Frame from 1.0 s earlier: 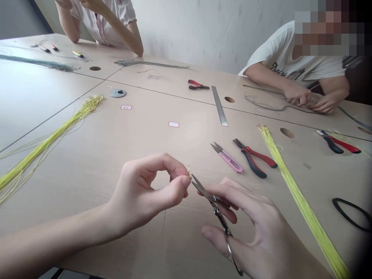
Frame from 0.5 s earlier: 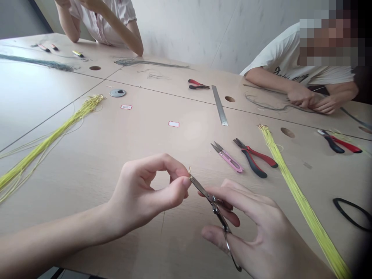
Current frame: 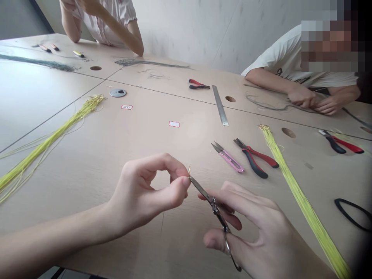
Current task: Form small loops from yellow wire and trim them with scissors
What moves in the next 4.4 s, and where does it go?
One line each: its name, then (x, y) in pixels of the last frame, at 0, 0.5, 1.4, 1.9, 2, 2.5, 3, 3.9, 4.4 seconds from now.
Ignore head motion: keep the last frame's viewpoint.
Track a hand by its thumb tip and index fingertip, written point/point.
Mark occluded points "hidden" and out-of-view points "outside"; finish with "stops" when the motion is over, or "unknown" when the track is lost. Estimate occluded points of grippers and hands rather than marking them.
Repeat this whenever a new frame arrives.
metal scissors: (216, 209) (215, 210) (221, 211) (222, 212) (222, 212) (221, 211) (222, 212) (225, 214) (224, 215)
left hand: (186, 178)/(184, 188) (184, 179)/(182, 189) (182, 183)/(183, 194) (183, 184)/(183, 193) (184, 184)/(183, 193) (184, 184)/(183, 192) (183, 185)/(182, 193) (185, 186)/(186, 195) (184, 187)/(184, 196)
right hand: (202, 226)/(215, 228) (202, 224)/(216, 230) (209, 228)/(249, 241) (206, 230)/(227, 234) (206, 230)/(218, 226) (209, 229)/(239, 238) (208, 227)/(240, 237) (206, 241)/(254, 244) (209, 239)/(253, 244)

